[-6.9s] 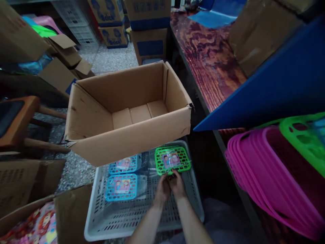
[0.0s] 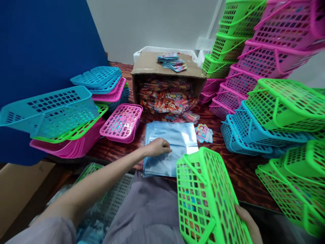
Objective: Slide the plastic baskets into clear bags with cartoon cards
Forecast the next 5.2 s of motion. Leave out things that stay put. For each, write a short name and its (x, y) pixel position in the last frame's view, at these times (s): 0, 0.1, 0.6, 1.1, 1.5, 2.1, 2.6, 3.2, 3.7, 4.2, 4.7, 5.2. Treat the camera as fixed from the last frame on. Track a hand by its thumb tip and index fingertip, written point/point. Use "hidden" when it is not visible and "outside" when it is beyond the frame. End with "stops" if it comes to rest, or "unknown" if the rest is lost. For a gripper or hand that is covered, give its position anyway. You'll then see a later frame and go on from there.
green lidded plastic basket: (211, 200) (198, 197) (186, 197) (183, 196) (182, 197) (183, 196) (177, 196) stops
clear plastic bag: (170, 146) (170, 146) (170, 146) (170, 146) (168, 141) (164, 144) (163, 141) (167, 138) (169, 137) (169, 135) (169, 140) (170, 140)
left hand: (171, 151)/(168, 154) (171, 150)/(167, 153) (170, 147)/(166, 151) (157, 166)/(161, 159) (159, 157)/(159, 160) (160, 153)/(160, 157) (162, 152)/(162, 156) (161, 148)/(163, 149) (165, 147)/(165, 150) (166, 144)/(167, 147) (157, 151)/(160, 151) (160, 155)/(159, 160)
right hand: (229, 203)/(212, 202) (214, 197)/(197, 195) (198, 192)/(194, 186) (195, 191)/(195, 183) (194, 193)/(195, 184) (196, 204)/(200, 184) (196, 168)/(196, 160) (181, 151)/(178, 155) (175, 151)/(175, 152) (170, 150)/(173, 149) (191, 150)/(190, 153) (199, 159)/(195, 159)

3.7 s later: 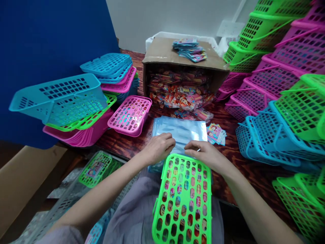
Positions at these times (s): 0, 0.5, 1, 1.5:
left hand: (173, 145)/(173, 148) (174, 142)/(175, 145) (164, 148)/(167, 149) (168, 154)/(165, 159)
right hand: (184, 151)/(184, 152) (178, 150)/(182, 148) (201, 152)/(199, 154) (210, 163)/(205, 162)

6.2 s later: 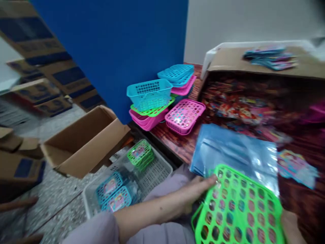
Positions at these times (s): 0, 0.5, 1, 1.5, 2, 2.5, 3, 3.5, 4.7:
green lidded plastic basket: (239, 211) (235, 225) (231, 227) (222, 221) (223, 221) (224, 222) (227, 224) (242, 243) (244, 240)
clear plastic bag: (238, 200) (236, 216) (232, 219) (228, 219) (229, 221) (230, 222) (230, 226) (243, 238) (247, 237)
left hand: (215, 177)/(217, 180) (222, 200)/(222, 186) (219, 210)/(218, 190) (214, 212)/(209, 193) (213, 214)/(210, 194) (214, 216)/(214, 197) (215, 215)/(214, 196) outside/(223, 196) (212, 212)/(214, 213)
right hand: (266, 201)/(252, 184) (258, 229)/(265, 216) outside/(284, 237) outside outside outside outside outside/(273, 223) outside/(259, 237)

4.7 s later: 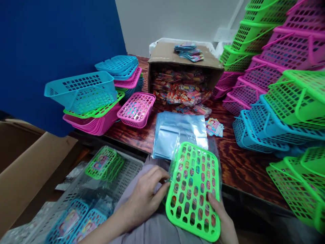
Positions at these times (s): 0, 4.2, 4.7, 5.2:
green lidded plastic basket: (194, 189) hidden (192, 140) (191, 142)
clear plastic bag: (193, 186) hidden (190, 145) (188, 149)

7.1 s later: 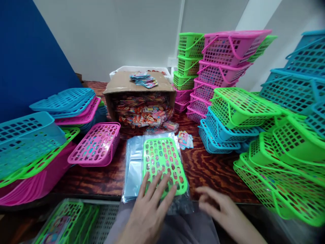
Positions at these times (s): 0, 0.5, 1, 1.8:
left hand: (161, 201)/(177, 186) (139, 209)/(148, 195) (137, 232)/(141, 217) (127, 232)/(132, 227)
right hand: (197, 196)/(193, 190) (189, 140)/(193, 140) (185, 138)/(199, 137) unknown

